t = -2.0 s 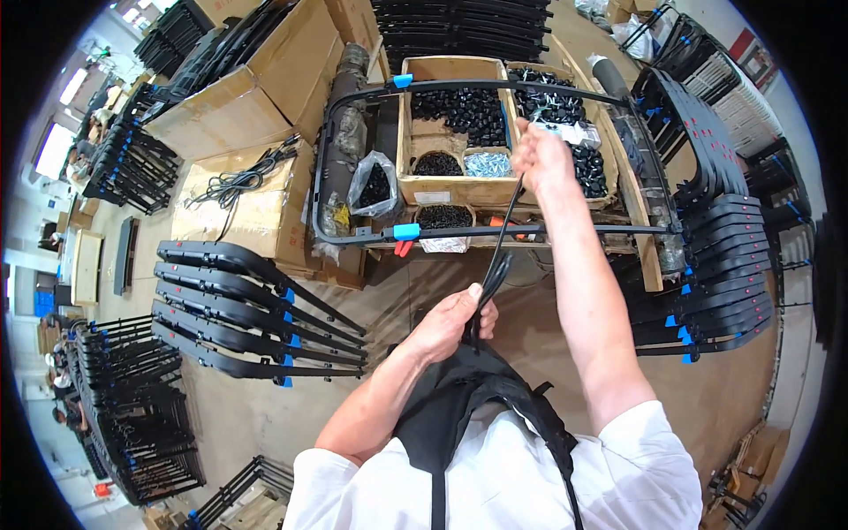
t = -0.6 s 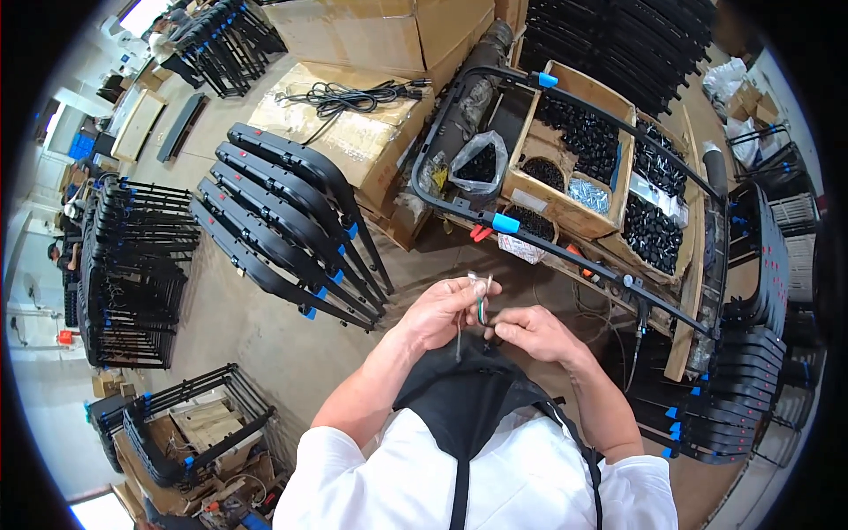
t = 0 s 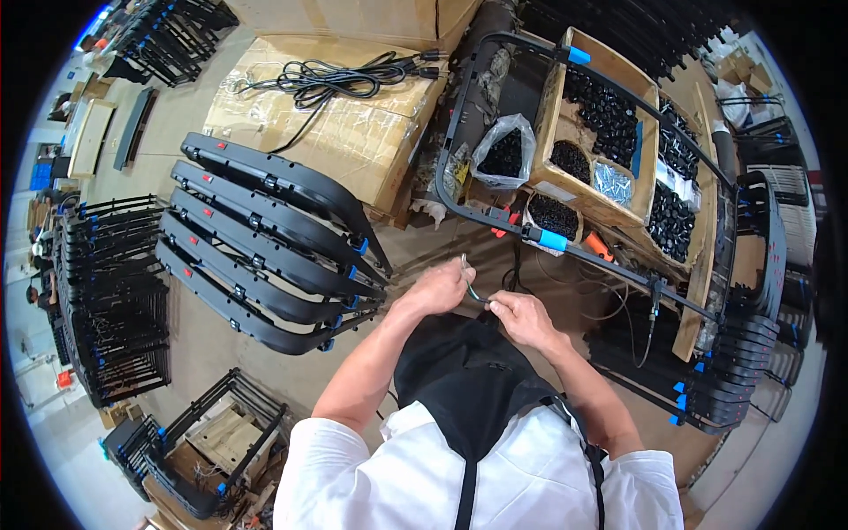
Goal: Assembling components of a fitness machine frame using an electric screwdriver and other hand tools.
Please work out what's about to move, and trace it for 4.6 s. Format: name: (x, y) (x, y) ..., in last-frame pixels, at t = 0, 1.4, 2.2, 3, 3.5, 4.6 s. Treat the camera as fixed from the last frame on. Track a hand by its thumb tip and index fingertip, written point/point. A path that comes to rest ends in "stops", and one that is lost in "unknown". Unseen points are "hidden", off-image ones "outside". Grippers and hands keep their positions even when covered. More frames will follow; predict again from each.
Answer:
black power cord: (485, 302) (470, 262) (462, 254) (476, 204) (465, 202) (486, 194)
left hand: (473, 271)/(464, 275) (458, 235)/(465, 238) (451, 282)/(456, 294) (468, 248)/(472, 253) (466, 244)/(472, 249) (481, 235)/(486, 241)
right hand: (495, 308)/(494, 307) (474, 271)/(468, 277) (490, 212)/(496, 219) (488, 143)/(482, 157) (494, 153)/(485, 151) (520, 159)/(520, 150)

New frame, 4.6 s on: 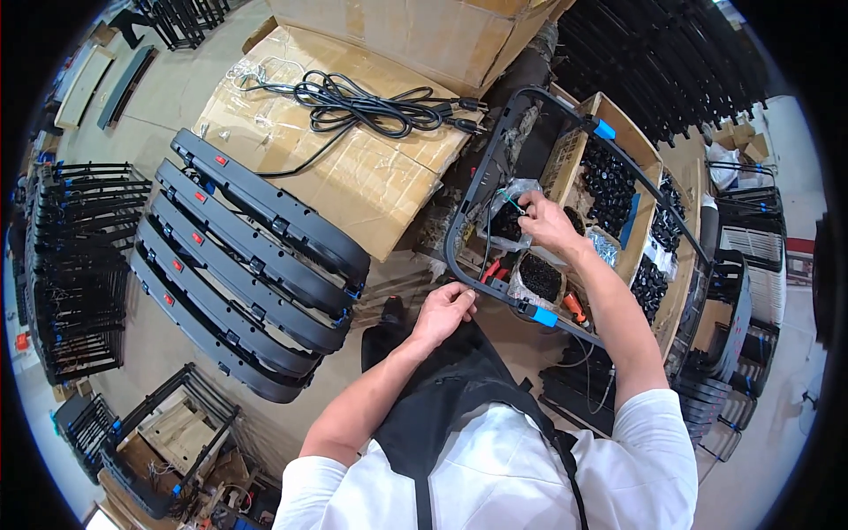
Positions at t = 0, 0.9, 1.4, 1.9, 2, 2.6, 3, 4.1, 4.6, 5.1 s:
black power cord: (486, 253) (485, 245) (484, 245) (476, 253) (474, 254) (479, 257) (499, 248) (503, 252) (485, 265) (468, 270)
small black cord clip: (522, 209) (520, 203) (532, 203) (508, 242) (502, 250) (472, 297) (470, 297) (465, 298) (459, 299) (463, 305)
left hand: (474, 293)/(478, 299) (473, 289)/(477, 294) (476, 290)/(479, 294) (469, 289)/(466, 291) (468, 287)/(464, 290) (470, 296)/(470, 307) (462, 299)/(463, 290) (464, 303)/(464, 302) (452, 307)/(450, 307) (460, 309)/(463, 313)
right hand: (525, 222)/(525, 211) (515, 209)/(519, 199) (534, 210)/(537, 205) (498, 325)/(489, 320) (484, 306)/(472, 300) (476, 303)/(470, 294) (467, 298)/(468, 293) (473, 303)/(468, 297) (470, 321)/(472, 300) (482, 270)/(505, 272)

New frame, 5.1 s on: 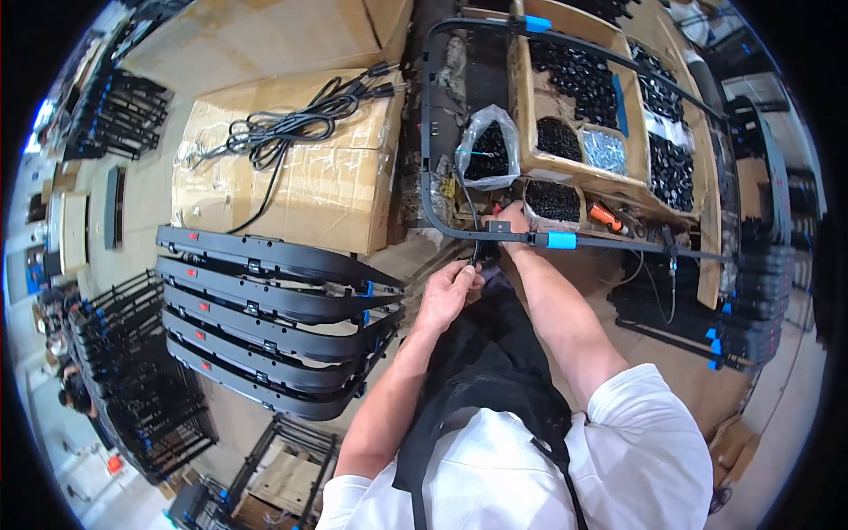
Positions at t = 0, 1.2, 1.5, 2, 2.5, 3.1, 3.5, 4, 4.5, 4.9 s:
black power cord: (477, 225) (456, 235) (471, 238) (478, 218) (474, 223) (470, 229) (469, 220) (468, 208) (468, 208) hidden
red-handled pliers: (500, 211) (495, 300) (503, 300) (484, 293) (470, 291) (482, 287) (490, 225) (494, 219) (509, 220) (509, 220)
black vented plastic cover: hidden hidden hidden hidden hidden hidden hidden outside hidden (447, 31)
left hand: (473, 268)/(481, 271) (458, 258)/(459, 259) (448, 242)/(450, 241) (481, 201)/(464, 200) (482, 190)/(465, 194) (479, 189)/(463, 193) (482, 204)/(470, 202) outside unknown
right hand: (490, 219)/(516, 211) (497, 324)/(495, 269) (494, 326)/(495, 270) (474, 311)/(480, 264) (451, 303)/(477, 257) (477, 310)/(478, 289) (489, 235)/(496, 236) (494, 241)/(489, 244) (606, 204)/(585, 202) (500, 17)/(463, 15)

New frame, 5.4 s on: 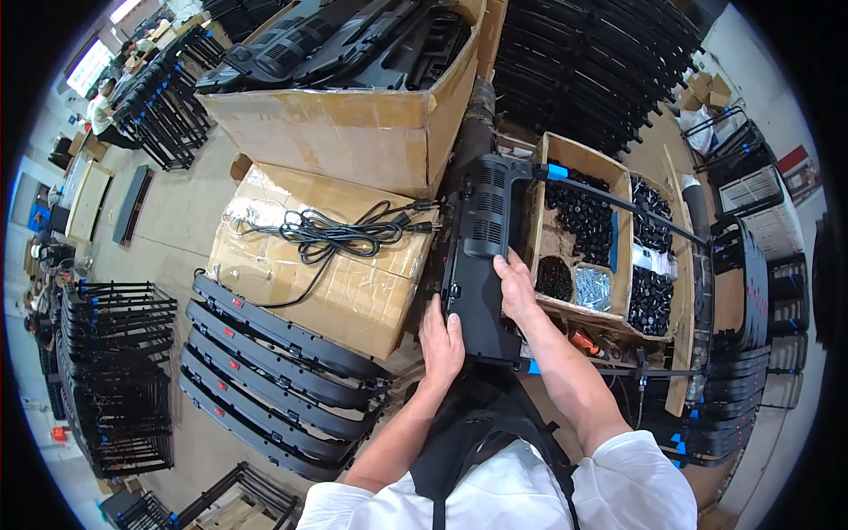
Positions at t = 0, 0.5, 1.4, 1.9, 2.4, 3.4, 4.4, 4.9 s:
orange power screwdriver: (584, 342) (584, 342) (584, 342) (598, 345) (606, 397) (669, 359) (585, 276) (586, 241)
handful of small black screws: hidden hidden hidden (523, 336) (532, 333) (547, 326) (512, 283) (512, 303)
left hand: (449, 315)/(434, 296) (442, 313)/(429, 291) (520, 347)/(526, 340) (529, 335)/(525, 336) (540, 325)/(540, 333) (558, 310)/(561, 311) (500, 256)/(514, 261) (506, 279)/(516, 269)
right hand: (494, 255)/(489, 242) (513, 260)/(514, 250) (569, 346)/(560, 347) (585, 335)/(581, 339) (590, 388)/(590, 380) (636, 361)/(654, 335) (566, 287)/(573, 249) (569, 253)/(577, 215)

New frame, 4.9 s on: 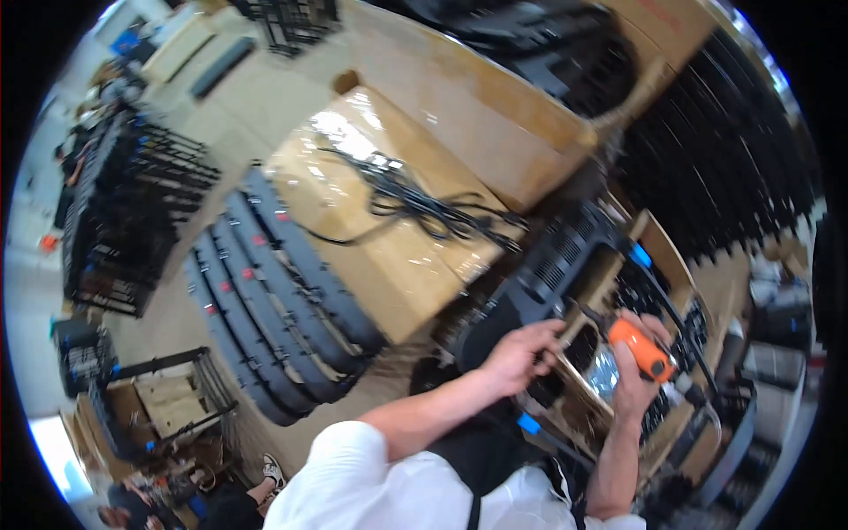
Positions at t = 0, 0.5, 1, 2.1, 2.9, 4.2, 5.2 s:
orange power screwdriver: (640, 348) (638, 318) (619, 290) (605, 294) (581, 274) (569, 271) (599, 373)
handful of small black screws: (542, 356) hidden hidden hidden hidden hidden (496, 399)
left hand: (550, 333)/(562, 328) (510, 301)/(501, 283) (504, 306)/(501, 292) (494, 330)/(478, 321) (502, 333)/(487, 328) (502, 333)/(488, 329) (500, 376)/(506, 389)
right hand: (620, 348)/(646, 320) (615, 320)/(637, 291) (596, 299)/(615, 267) (582, 304)/(602, 272) (560, 286)/(573, 254) (551, 285)/(562, 255) (576, 381)/(596, 344)

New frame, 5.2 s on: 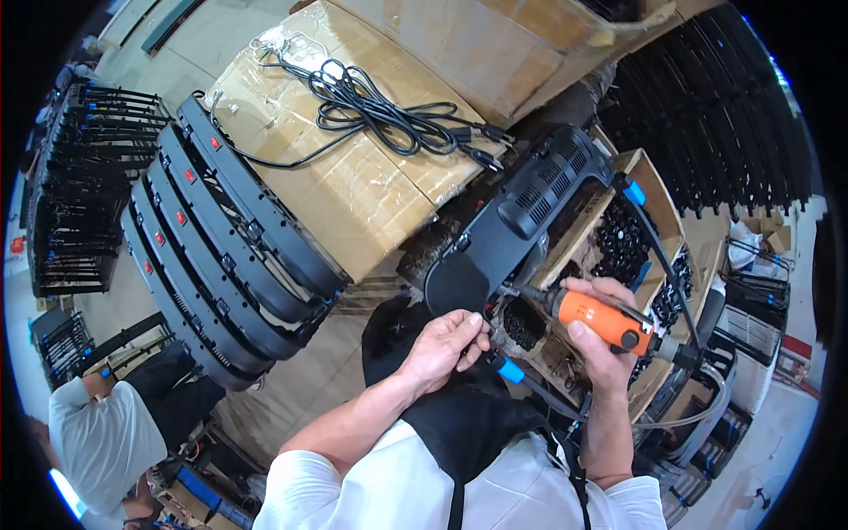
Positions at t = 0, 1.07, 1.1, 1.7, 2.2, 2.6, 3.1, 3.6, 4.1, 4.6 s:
orange power screwdriver: (603, 322) (543, 439) (542, 438) (549, 415) (534, 401) (524, 390) (518, 384) (541, 403) (537, 408) (524, 405)
handful of small black screws: (473, 344) (469, 389) (469, 388) hidden hidden hidden (426, 346) (446, 356) (449, 359) (454, 360)
left hand: (477, 316)/(484, 332) (479, 361)/(491, 370) (479, 359)/(492, 368) (442, 286)/(426, 255) (438, 285)/(426, 255) (438, 285)/(429, 255) (427, 319)/(443, 322) (447, 332)/(462, 341) (455, 332)/(464, 343) (455, 331)/(466, 340)
right hand: (573, 330)/(596, 284) (514, 437)/(541, 412) (513, 434)/(540, 410) (521, 409)/(546, 383) (508, 397)/(527, 369) (497, 388)/(508, 362) (494, 385)/(501, 358) (509, 401)/(529, 370) (504, 408)/(528, 377) (492, 403)/(514, 371)

